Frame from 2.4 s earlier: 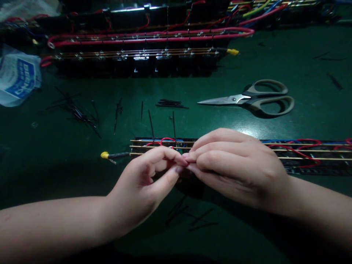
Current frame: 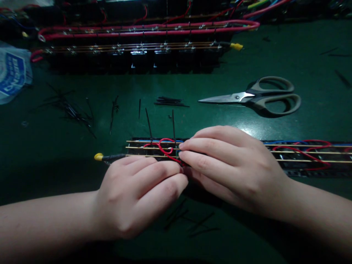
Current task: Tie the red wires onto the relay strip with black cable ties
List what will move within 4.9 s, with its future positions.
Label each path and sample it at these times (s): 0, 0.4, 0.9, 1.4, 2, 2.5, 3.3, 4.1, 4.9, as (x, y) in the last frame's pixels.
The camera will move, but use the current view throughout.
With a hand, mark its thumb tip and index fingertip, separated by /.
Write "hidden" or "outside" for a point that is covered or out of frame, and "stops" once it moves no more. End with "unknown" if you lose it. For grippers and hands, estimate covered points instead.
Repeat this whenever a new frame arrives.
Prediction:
left hand: (176, 186)/(187, 179) (179, 189)/(186, 185) (179, 193)/(185, 187) (176, 192)/(185, 188) (179, 194)/(188, 195) (179, 190)/(187, 195) (178, 192)/(187, 198) (179, 198)/(188, 192) (180, 202)/(189, 193)
right hand: (188, 166)/(183, 161) (186, 168)/(183, 162) (187, 167)/(183, 162) (188, 169)/(183, 164) (188, 166)/(185, 162) (186, 163)/(189, 159) (187, 161)/(192, 159) (188, 165)/(183, 159) (187, 164)/(189, 161)

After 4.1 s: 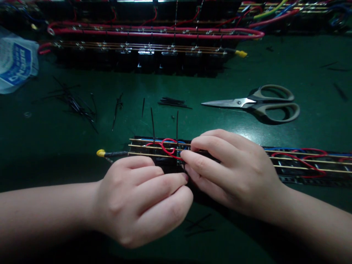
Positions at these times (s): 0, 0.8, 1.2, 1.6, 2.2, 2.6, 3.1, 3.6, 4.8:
left hand: (178, 196)/(188, 191) (180, 200)/(189, 192) (183, 202)/(191, 197) (181, 200)/(190, 196) (181, 199)/(187, 201) (178, 201)/(189, 198) (178, 198)/(184, 198) (180, 202)/(188, 199) (174, 193)/(183, 196)

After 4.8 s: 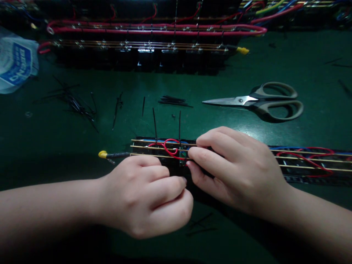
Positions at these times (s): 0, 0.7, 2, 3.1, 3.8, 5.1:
black relay strip with red wires: (250, 159) (249, 159) (251, 160) (251, 160) (251, 160) (230, 165)
black cable tie: (185, 170) (184, 169) (184, 171) (186, 184) stops
left hand: (175, 193)/(184, 196) (179, 189)/(183, 188) (177, 193)/(181, 195) (173, 164)/(180, 135) (169, 161)/(179, 136) (176, 160)/(179, 135)
right hand: (191, 162)/(191, 160) (190, 162)/(191, 158) (189, 162)/(190, 159) (186, 165)/(191, 159) (188, 164)/(191, 159) (276, 90)/(265, 83)

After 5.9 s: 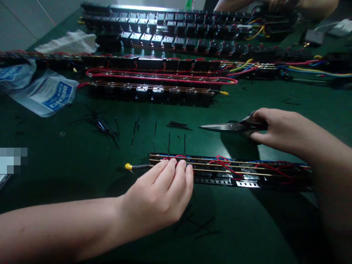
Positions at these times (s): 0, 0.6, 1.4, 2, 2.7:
black relay strip with red wires: (228, 172) (227, 171) (220, 168) (217, 167) (216, 167)
grey-handled scissors: (241, 127) (233, 139) (241, 152) (236, 158) (236, 158)
left hand: (186, 184)/(194, 169) (200, 193)/(194, 171) (207, 191)/(193, 175) (205, 190)/(193, 173) (204, 194)/(195, 175)
right hand: (251, 132)/(248, 122) (235, 162)/(229, 145) (246, 167)/(248, 161) (240, 173)/(245, 166) (241, 173)/(247, 167)

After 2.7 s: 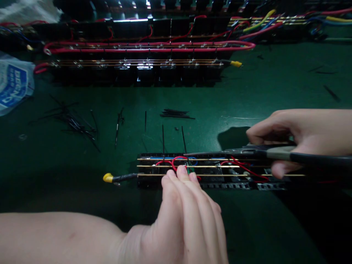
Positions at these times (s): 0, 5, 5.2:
grey-handled scissors: (256, 153) (234, 158) (228, 158)
left hand: (216, 210)/(201, 183) (188, 144)/(189, 147) (190, 143)/(190, 148)
right hand: (265, 173)/(269, 163) (238, 194)/(246, 160) (232, 204)/(242, 164)

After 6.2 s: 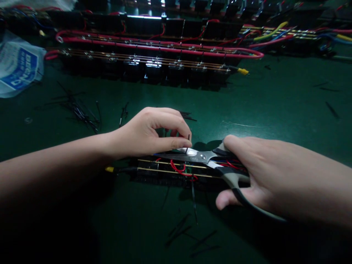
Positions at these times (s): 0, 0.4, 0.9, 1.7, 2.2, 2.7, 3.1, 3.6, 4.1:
grey-handled scissors: (215, 161) (214, 160) (215, 160) (215, 160) (216, 159) (216, 159) (216, 159) (214, 159) (200, 158)
black cable tie: (188, 143) (187, 141) (187, 141) (186, 133) (176, 125) (176, 122) (174, 124) hidden hidden
black cable tie: hidden hidden hidden hidden (165, 140) (165, 140) (165, 137) (166, 147) (166, 143)
left hand: (189, 143)/(189, 147) (188, 141)/(187, 145) (189, 141)/(186, 144) (189, 133)/(183, 137) (181, 122)/(179, 126) (174, 114)/(176, 113) (176, 108)/(162, 128) (182, 132)/(154, 138) (185, 128)/(156, 136)
right hand: (214, 194)/(232, 168) (214, 191)/(232, 167) (215, 191)/(234, 168) (212, 189)/(236, 166) (212, 191)/(234, 165) (212, 188)/(235, 167) (211, 189)/(233, 166) (210, 194)/(231, 165) (196, 197)/(217, 164)

